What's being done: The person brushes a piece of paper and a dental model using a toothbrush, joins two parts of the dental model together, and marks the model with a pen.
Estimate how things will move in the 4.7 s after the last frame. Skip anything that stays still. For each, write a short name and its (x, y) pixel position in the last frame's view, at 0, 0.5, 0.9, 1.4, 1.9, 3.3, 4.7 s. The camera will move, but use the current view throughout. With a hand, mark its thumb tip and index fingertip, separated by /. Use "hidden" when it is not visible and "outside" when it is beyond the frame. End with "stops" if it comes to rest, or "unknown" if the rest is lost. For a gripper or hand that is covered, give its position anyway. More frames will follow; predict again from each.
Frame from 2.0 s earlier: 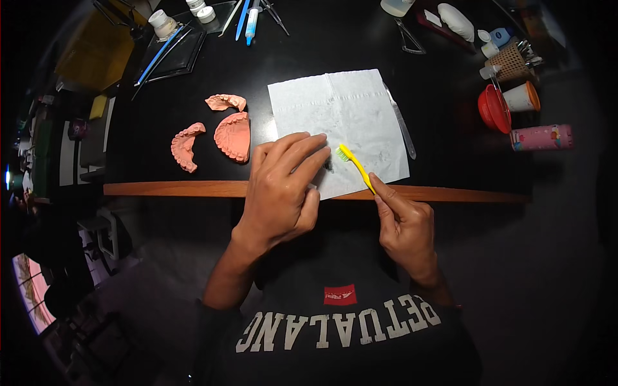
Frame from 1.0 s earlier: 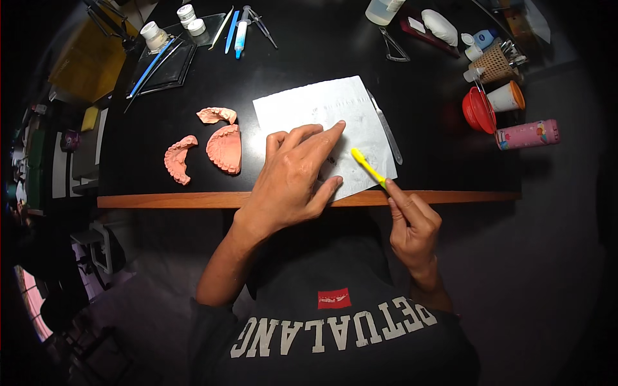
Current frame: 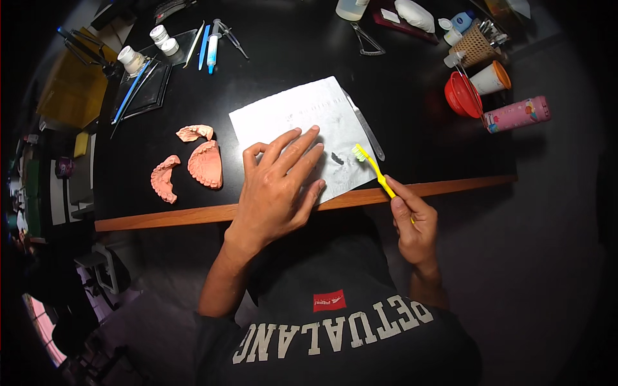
yellow toothbrush: (381, 179) (372, 181) (392, 169) (343, 146) (340, 151) (380, 122) (316, 130)
left hand: (316, 185)/(320, 147) (323, 189)/(327, 157) (322, 188)/(327, 154) (295, 171)/(289, 133) unknown
right hand: (392, 198)/(387, 177) (382, 201)/(377, 176) (401, 191)/(397, 165) (366, 176)/(349, 145) (367, 180)/(347, 148) (388, 143)/(382, 120) (335, 149)/(323, 125)

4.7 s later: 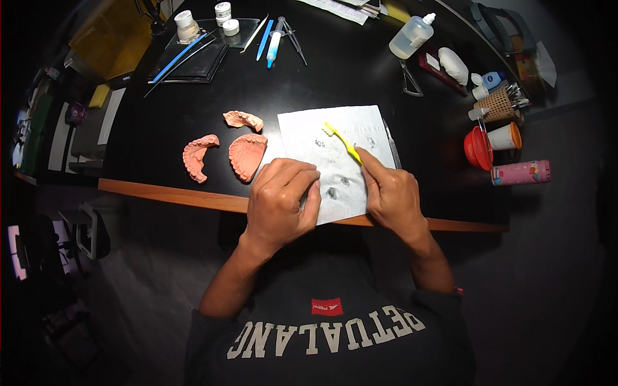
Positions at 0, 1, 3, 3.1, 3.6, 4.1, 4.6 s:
yellow toothbrush: (351, 151) (375, 144) (421, 149) (418, 149) (419, 156) (419, 158) (436, 164)
white paper tissue: (338, 162) (337, 161) (342, 161) (342, 161) (343, 161) (344, 157) (371, 110)
metal scalpel: (393, 150) (393, 150) (393, 150) (402, 161) (410, 151) stops
left hand: (311, 183)/(315, 176) (311, 182)/(315, 176) (312, 184)/(316, 172) (312, 184)/(316, 172) (319, 212)/(324, 191) (328, 202)/(330, 198) (325, 88)/(331, 69)
right hand: (365, 172)/(359, 148) (389, 172)/(384, 144) (404, 171)/(426, 151) (401, 170)/(424, 149) (424, 174)/(421, 161) (422, 177)/(412, 169) (437, 182)/(426, 172)

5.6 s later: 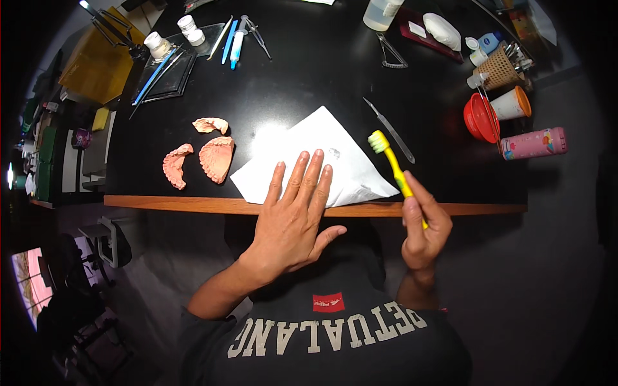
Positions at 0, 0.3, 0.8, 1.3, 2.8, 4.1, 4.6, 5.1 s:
yellow toothbrush: (398, 174) (372, 186) (373, 182) (406, 184) (398, 202) (394, 203) (418, 196) (400, 189)
left hand: (343, 229)/(326, 168) (342, 228)/(342, 173) (343, 226)/(347, 174) unknown
right hand: (409, 198)/(408, 171) (384, 207)/(379, 184) (389, 208)/(381, 182) (411, 210)/(411, 187) (417, 219)/(409, 232) (414, 217)/(404, 231) (426, 215)/(410, 232) (428, 207)/(409, 228)

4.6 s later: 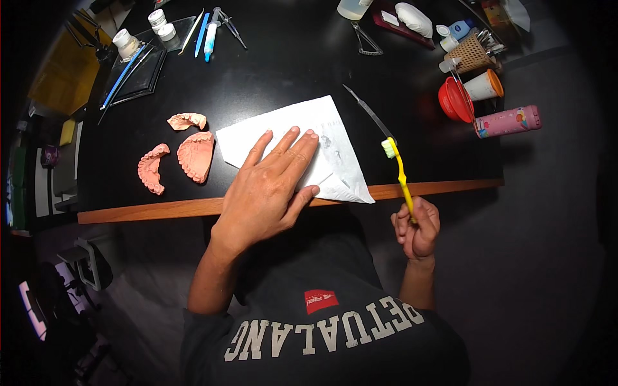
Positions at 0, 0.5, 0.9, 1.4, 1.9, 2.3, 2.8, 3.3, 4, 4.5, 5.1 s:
yellow toothbrush: (402, 178) (382, 172) (383, 170) (399, 162) (362, 157) (420, 138) (377, 153) (193, 238) (224, 234) (224, 228) (236, 223)
white paper tissue: (305, 150) (305, 150) (304, 146) (306, 135) (311, 126) (295, 128) stops
pink horseshoe-shaped dental model: (150, 168) (150, 168) (150, 168) (150, 168) (150, 168) (150, 168) (146, 177) (163, 239) (171, 237) (183, 236) (196, 235)
left hand: (312, 187)/(316, 135) (310, 187)/(315, 138) (328, 207)/(338, 177) (303, 145)/(304, 146) (309, 135)/(309, 128) (225, 153)/(199, 113) (151, 176)/(143, 167) (169, 241)/(155, 240) (174, 238)/(157, 242) (188, 237)/(169, 238) (197, 234)/(182, 230)
right hand: (411, 195)/(397, 214) (412, 187)/(395, 210) (412, 185)/(394, 208) (412, 185)/(395, 194) (383, 178)/(371, 189) (419, 160)/(405, 150) (381, 168)/(366, 158) (226, 247)/(195, 234) (241, 245)/(217, 229) (243, 238)/(219, 220) (255, 232)/(235, 216)

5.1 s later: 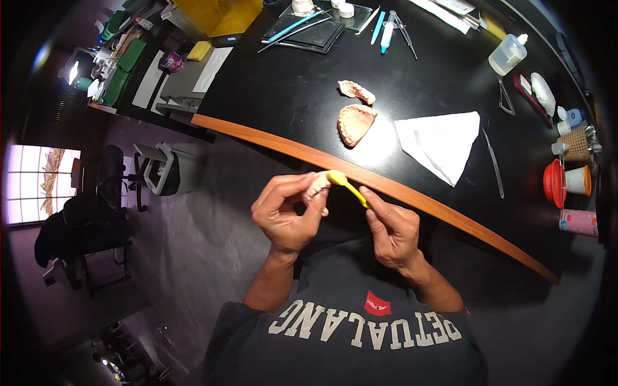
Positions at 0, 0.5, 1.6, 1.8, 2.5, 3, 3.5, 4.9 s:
yellow toothbrush: (357, 195) (364, 202) (466, 161) (462, 103) (471, 86) (461, 93) stops
pink horseshoe-shaped dental model: (317, 186) (320, 190) (300, 111) (306, 75) (408, 54) (423, 70) (426, 74) (417, 60)
left hand: (317, 186)/(307, 175) (321, 187)/(316, 177) (296, 115)/(290, 108) (309, 73)/(308, 61) (408, 51)/(416, 47) (419, 73)/(429, 65) (423, 80)/(433, 64) (424, 88)/(423, 47)
right hand: (367, 212)/(362, 187) (376, 219)/(371, 196) (470, 172)/(471, 173) (469, 113)/(475, 115) (476, 97)/(479, 93) (465, 97)/(463, 91) (459, 97)/(458, 91) (465, 96)/(462, 92)

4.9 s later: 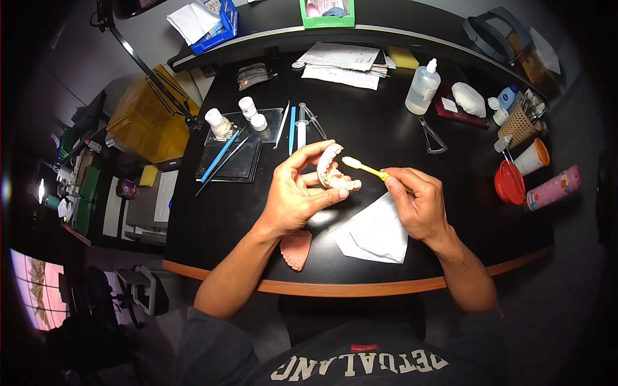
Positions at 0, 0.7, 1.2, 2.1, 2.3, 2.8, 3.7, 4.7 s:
yellow toothbrush: (381, 175) (387, 171) (393, 172) (377, 183) (387, 177) (379, 184) (398, 182) (403, 176)
pink horseshoe-shaped dental model: (330, 170) (334, 175) (341, 180) (342, 187) (335, 177) (336, 176) (350, 201) (351, 195)
left hand: (345, 192)/(335, 145) (346, 198)/(340, 150) (348, 204)/(348, 157) (344, 205)/(353, 164) (346, 198)/(344, 152) (343, 195)/(345, 154) (346, 218)/(368, 181) (349, 218)/(364, 172)
right hand: (387, 177)/(384, 171) (393, 174)/(388, 171) (399, 173)/(394, 173) (383, 185)/(381, 179) (394, 179)/(390, 177) (386, 184)/(382, 184) (392, 182)/(405, 185) (400, 171)/(408, 178)

